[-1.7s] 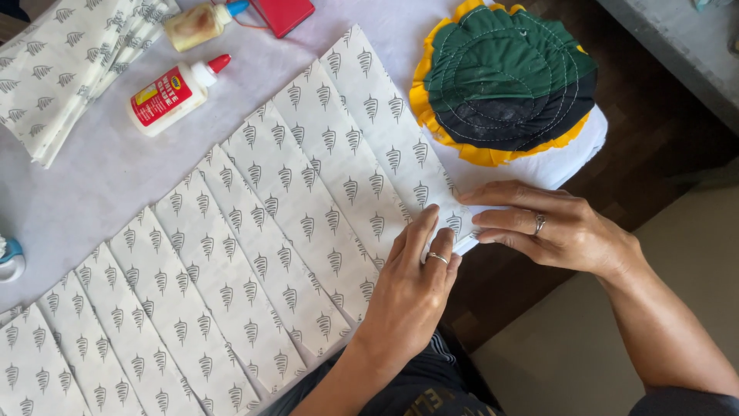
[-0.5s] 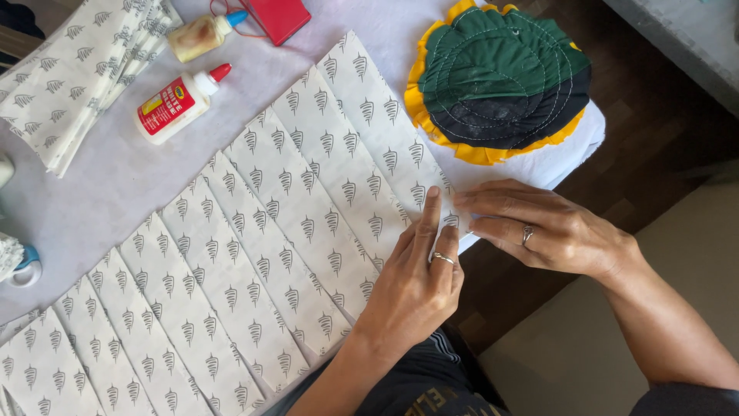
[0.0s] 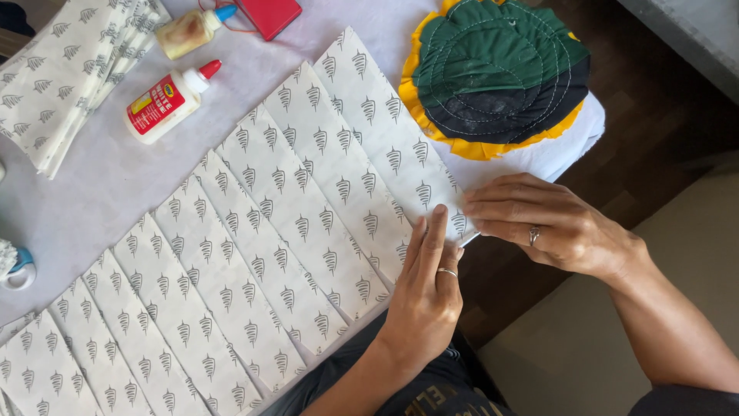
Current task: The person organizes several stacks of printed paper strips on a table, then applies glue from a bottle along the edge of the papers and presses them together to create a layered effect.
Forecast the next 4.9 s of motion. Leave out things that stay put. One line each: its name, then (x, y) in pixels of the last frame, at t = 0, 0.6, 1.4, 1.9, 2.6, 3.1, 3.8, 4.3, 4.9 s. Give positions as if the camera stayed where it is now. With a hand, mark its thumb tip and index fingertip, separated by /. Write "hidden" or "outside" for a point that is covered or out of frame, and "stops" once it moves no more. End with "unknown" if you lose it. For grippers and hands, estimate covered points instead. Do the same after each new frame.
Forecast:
leaf-printed paper sleeve: (337, 170) (337, 170) (337, 170) (337, 170) (327, 175) (322, 175) (333, 174) (340, 170) (340, 172)
left hand: (455, 247)/(444, 265) (445, 240)/(448, 253) (437, 244)/(433, 237) (443, 241)/(442, 225) (406, 280)/(398, 271) (402, 283)/(389, 285) (406, 283)/(400, 295) (398, 275)/(402, 289) (383, 281)/(384, 266)
right hand: (498, 233)/(476, 224) (476, 223)/(478, 220) (473, 208)/(475, 191) (458, 224)/(482, 178) (432, 268)/(419, 255) (434, 264)/(417, 259) (439, 267)/(429, 259) (428, 253)/(434, 253) (420, 251)/(420, 235)

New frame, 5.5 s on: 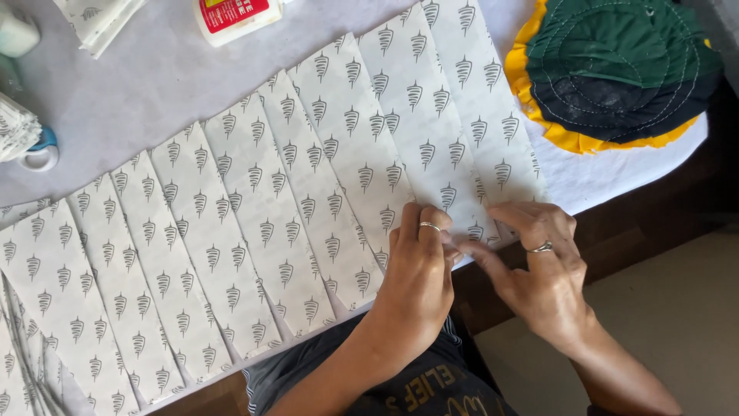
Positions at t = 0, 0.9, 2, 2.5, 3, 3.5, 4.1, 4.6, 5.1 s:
leaf-printed paper sleeve: (358, 159) (358, 159) (361, 159) (364, 161) (369, 158) (366, 160) (374, 159) (369, 164) (363, 167)
left hand: (431, 251)/(450, 241) (442, 250)/(455, 232) (407, 283)/(393, 278) (407, 286)/(395, 294) (400, 276)/(393, 300) (399, 275)/(390, 276) (397, 272)/(396, 267) (386, 303)/(404, 278) (329, 325)/(326, 320)
right hand: (466, 235)/(494, 213) (499, 233)/(514, 224) (430, 274)/(419, 259) (438, 276)/(429, 266) (436, 269)/(434, 264) (411, 272)/(419, 249) (428, 257)/(428, 244) (441, 257)/(439, 245) (447, 311)/(457, 311)

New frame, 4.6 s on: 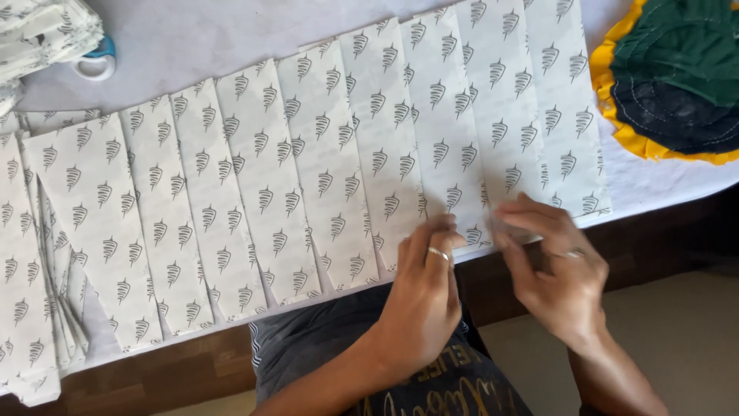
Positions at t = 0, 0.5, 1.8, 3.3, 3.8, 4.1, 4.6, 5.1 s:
left hand: (434, 271)/(463, 248) (385, 280)/(387, 274) (399, 278)/(386, 277) (379, 263)/(381, 264) (385, 264)/(383, 259) (377, 260)/(385, 253) (374, 273)/(384, 256) (322, 297)/(318, 288)
right hand: (502, 233)/(507, 220) (492, 288)/(503, 288) (433, 269)/(423, 257) (423, 246)/(433, 245) (424, 245)/(430, 242) (422, 249)/(431, 246) (429, 248)/(427, 251) (363, 296)/(356, 276)

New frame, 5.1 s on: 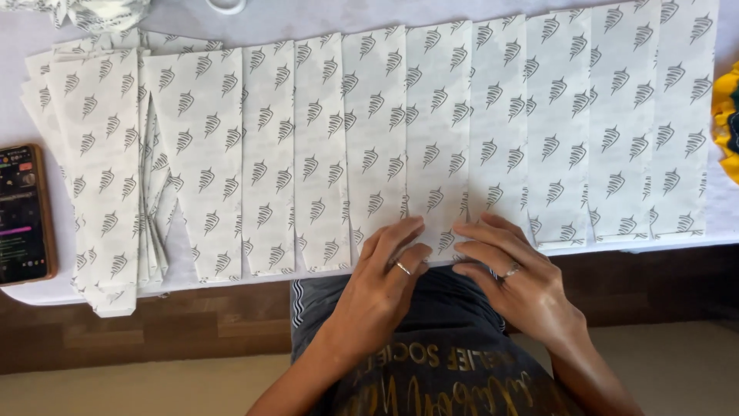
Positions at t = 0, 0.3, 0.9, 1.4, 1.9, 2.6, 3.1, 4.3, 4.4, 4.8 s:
left hand: (422, 262)/(425, 252) (413, 258)/(415, 257) (418, 253)/(419, 254) (426, 249)/(420, 261) (414, 249)/(419, 232) (412, 250)/(420, 235) (358, 265)/(357, 251) (362, 256)/(360, 260) (363, 256)/(357, 262) (353, 257)/(346, 253)
right hand: (457, 269)/(458, 248) (457, 264)/(458, 250) (462, 254)/(462, 254) (456, 247)/(461, 249) (464, 245)/(473, 253) (463, 243)/(464, 250) (392, 270)/(393, 252) (391, 254)/(396, 256) (390, 253)/(395, 254) (389, 248)/(394, 246)

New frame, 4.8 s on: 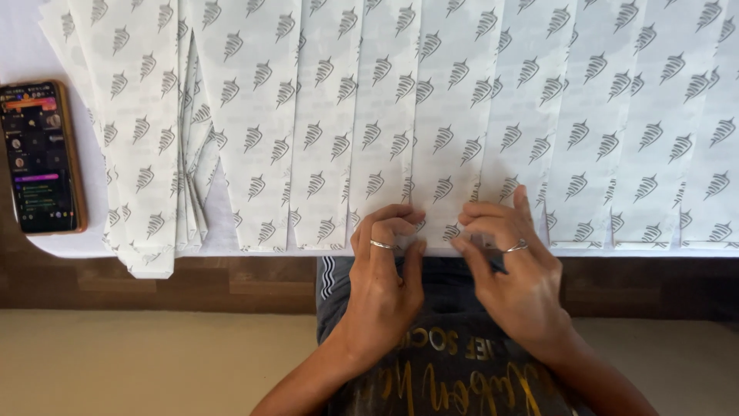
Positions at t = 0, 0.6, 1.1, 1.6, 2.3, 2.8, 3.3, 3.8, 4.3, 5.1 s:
left hand: (415, 243)/(412, 239) (412, 241)/(416, 243) (373, 263)/(359, 255) (343, 257)/(349, 255) (349, 252)/(353, 249) (354, 246)/(339, 237) (371, 242)/(348, 232) (341, 247)/(344, 239) (280, 267)/(283, 256) (288, 260)/(288, 245)
right hand: (456, 236)/(465, 236) (456, 236)/(464, 237) (431, 254)/(427, 238) (392, 256)/(391, 247) (393, 245)/(395, 245) (381, 239)/(396, 238) (397, 237)/(395, 232) (394, 238)/(388, 226) (321, 264)/(320, 248) (326, 254)/(323, 253)

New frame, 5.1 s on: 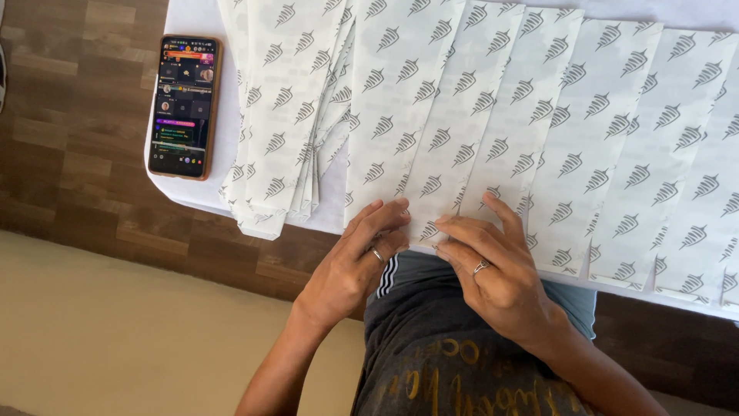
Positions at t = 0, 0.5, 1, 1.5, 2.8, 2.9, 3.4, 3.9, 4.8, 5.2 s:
left hand: (397, 245)/(403, 231) (405, 235)/(402, 233) (403, 230)/(399, 214) (410, 231)/(399, 216) (343, 233)/(342, 230) (342, 233)/(343, 229) (346, 218)/(346, 219) (349, 216)/(344, 220) (364, 219)/(333, 195) (345, 214)/(325, 199)
right hand: (442, 247)/(441, 245) (442, 233)/(445, 245) (426, 226)/(443, 229) (449, 228)/(451, 236) (372, 239)/(377, 233) (373, 238)/(378, 235) (375, 222)/(385, 231) (376, 219)/(387, 229) (376, 218)/(373, 203) (361, 220)/(372, 200)

